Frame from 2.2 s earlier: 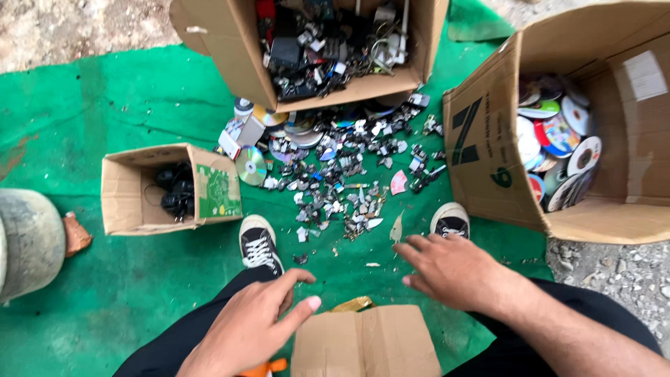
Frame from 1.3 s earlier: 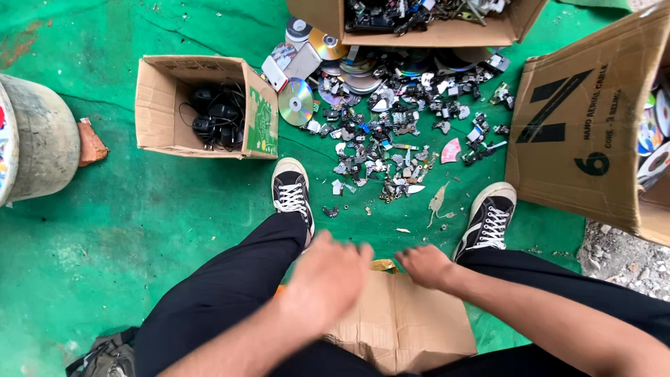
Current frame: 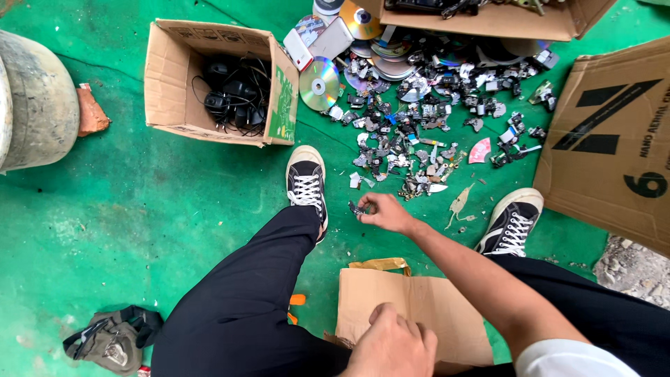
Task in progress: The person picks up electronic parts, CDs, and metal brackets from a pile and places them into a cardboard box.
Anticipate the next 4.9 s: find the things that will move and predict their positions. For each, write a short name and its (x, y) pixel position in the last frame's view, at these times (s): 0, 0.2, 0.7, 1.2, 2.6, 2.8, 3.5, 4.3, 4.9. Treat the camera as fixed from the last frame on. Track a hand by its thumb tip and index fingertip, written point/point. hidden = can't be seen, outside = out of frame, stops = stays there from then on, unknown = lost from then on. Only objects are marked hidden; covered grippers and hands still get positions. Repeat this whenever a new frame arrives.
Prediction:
small black and silver bracket: (359, 209) (384, 191) (466, 204) (529, 247) hidden hidden hidden hidden hidden
tiny metal piece: (366, 219) (366, 219) hidden hidden hidden hidden (378, 219) (398, 176) (526, 145)
left hand: (413, 344)/(409, 335) (407, 333)/(409, 313) (443, 263)/(403, 239) (528, 263)/(541, 228) (435, 241)/(427, 225) (426, 241)/(416, 223) (356, 228)/(370, 216) (358, 262)/(365, 240) (388, 261)/(408, 230)
right hand: (358, 219)/(358, 210) (383, 198)/(377, 194) (479, 196)/(479, 220) (544, 242)/(515, 249) (563, 16)/(552, 9) (500, 89)/(487, 88) (378, 222)/(381, 216) (405, 179)/(400, 181) (538, 150)/(534, 140)

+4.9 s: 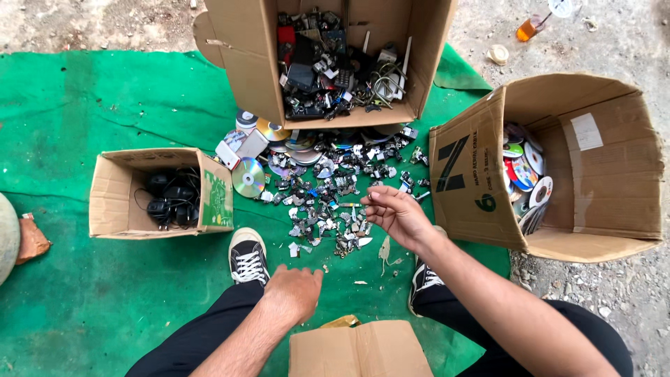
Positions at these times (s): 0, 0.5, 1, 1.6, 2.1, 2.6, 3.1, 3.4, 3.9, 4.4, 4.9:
silver CDs with white label: (248, 178) (248, 178) (248, 178) (248, 178) (248, 178) (245, 172) (283, 170) (351, 205) (388, 255) (381, 245) (389, 241)
left hand: (301, 306)/(316, 277) (306, 302)/(311, 283) (315, 289)/(307, 273) (308, 297)/(303, 295) (282, 182)/(267, 176) (264, 179)/(249, 179) (269, 170)/(272, 153) (326, 207)/(344, 169) (361, 278)/(358, 225) (355, 261)/(356, 209) (390, 292)/(354, 202)
right hand: (372, 197)/(369, 191) (396, 125)/(394, 121) (403, 317)/(392, 301) (415, 323)/(411, 295) (417, 305)/(408, 287) (410, 303)/(404, 290) (416, 311)/(406, 274) (410, 268)/(412, 233) (434, 229)/(421, 195) (406, 233)/(401, 222) (416, 223)/(403, 210)

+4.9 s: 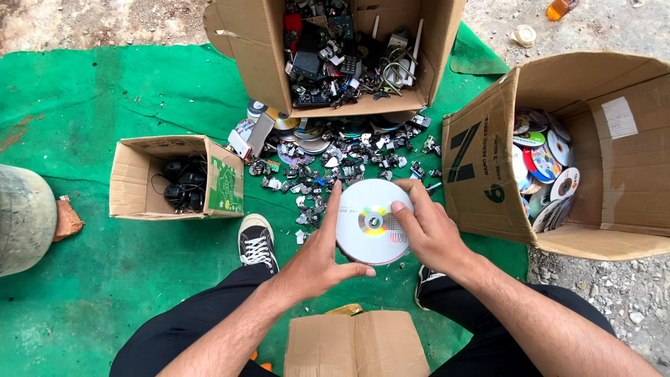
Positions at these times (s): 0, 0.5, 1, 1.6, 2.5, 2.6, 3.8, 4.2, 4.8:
silver CDs with white label: (373, 221) (375, 229) (362, 247) (530, 151) (527, 142) stops
small black electronic part: hidden hidden hidden hidden hidden hidden (321, 179) (318, 185) (333, 229)
left hand: (368, 271)/(336, 180) (368, 246)/(353, 192) (367, 243)/(368, 232) (549, 157)/(533, 133) (353, 298)/(342, 284) (339, 301)/(327, 285) (308, 308)/(308, 302) (311, 304)/(311, 299) (329, 249)/(322, 213)
right hand: (401, 204)/(390, 190) (402, 210)/(390, 183) (410, 344)/(402, 301) (404, 333)/(402, 328) (412, 313)/(428, 294) (410, 307)/(425, 289) (321, 192)/(318, 175) (314, 188)/(316, 182) (331, 212)/(318, 219)

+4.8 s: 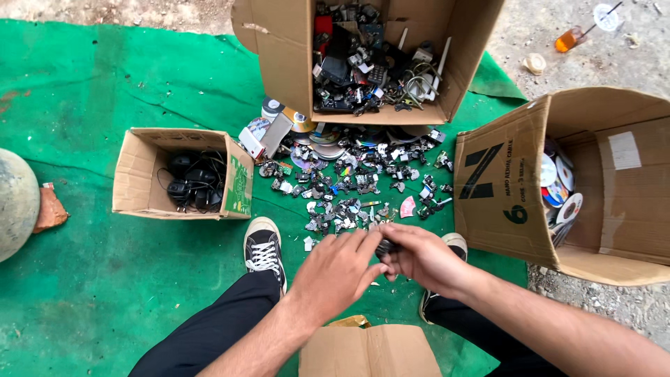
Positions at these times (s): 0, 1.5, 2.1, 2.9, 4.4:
small black electronic part: (385, 248) (353, 266) (367, 139) hidden hidden
left hand: (381, 268)/(378, 231) (351, 262)/(357, 267) (362, 140)/(373, 146) (373, 151)/(380, 152) (326, 281)/(311, 267)
right hand: (383, 230)/(366, 236) (436, 240)/(427, 235) (424, 243)/(418, 242) (422, 242)/(416, 241) (343, 214)/(346, 200)

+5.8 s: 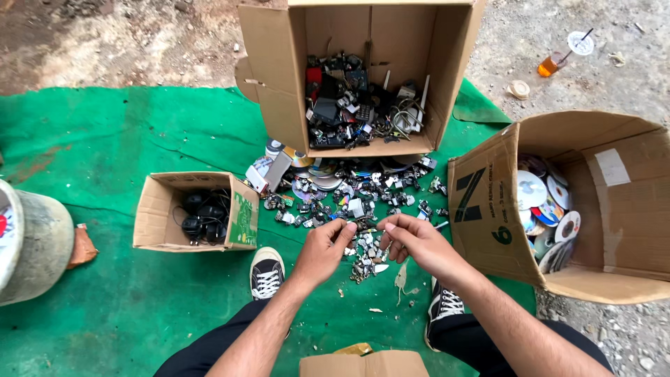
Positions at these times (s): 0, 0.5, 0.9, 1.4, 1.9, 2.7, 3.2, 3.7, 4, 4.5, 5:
small dark metal component: (363, 224) (341, 118) hidden hidden hidden hidden hidden hidden hidden hidden hidden
black and silver electronic part: hidden hidden hidden hidden hidden (335, 239) (325, 236) (349, 227) (356, 208) (355, 130) hidden
left hand: (355, 226)/(353, 242) (344, 123)/(351, 140) (352, 133)/(357, 137) (347, 268)/(347, 262) (306, 281)/(305, 271) (305, 292)/(307, 281) (304, 264)/(308, 235) (343, 236)/(336, 231) (335, 248)/(327, 222) (334, 253)/(324, 240) (327, 260)/(318, 247)
right hand: (388, 226)/(376, 229) (390, 231)/(379, 235) (386, 233)/(376, 235) (377, 244)/(369, 242) (367, 271)/(366, 271) (331, 250)/(340, 239) (326, 239)/(329, 236) (363, 219)/(352, 229) (362, 208)/(359, 217) (356, 145)/(351, 143) (376, 223)/(373, 225)

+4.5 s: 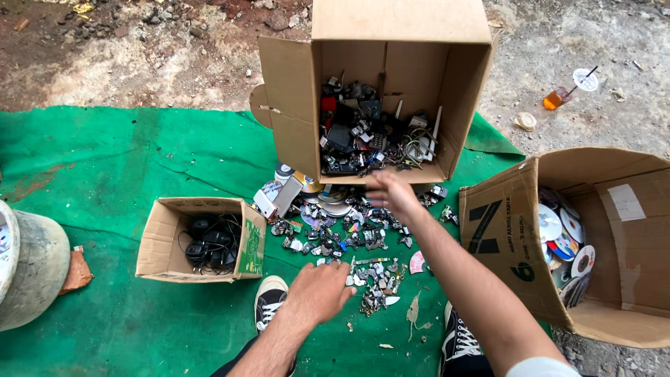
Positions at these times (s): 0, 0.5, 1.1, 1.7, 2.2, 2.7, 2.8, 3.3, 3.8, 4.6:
dark CDs with blue and yellow label: (417, 187) (417, 187) (411, 193) (404, 198) (391, 222) (376, 250) (389, 260) (430, 292) (435, 299) (424, 273)
left hand: (356, 290)/(344, 274) (348, 296)/(337, 281) (347, 329)/(339, 305) (348, 328)/(341, 308) (352, 320)/(344, 302) (390, 304)/(348, 225) (402, 311)/(360, 226) (443, 364)/(413, 252) (452, 366)/(424, 258) (400, 263)/(418, 292)
right hand: (377, 175)/(370, 173) (390, 253)/(386, 254) (411, 190)/(411, 197) (406, 200)/(403, 199) (399, 233)/(395, 231) (405, 251)/(400, 236) (423, 260)/(414, 243) (482, 289)/(469, 248) (468, 283)/(459, 257) (461, 270)/(459, 310)

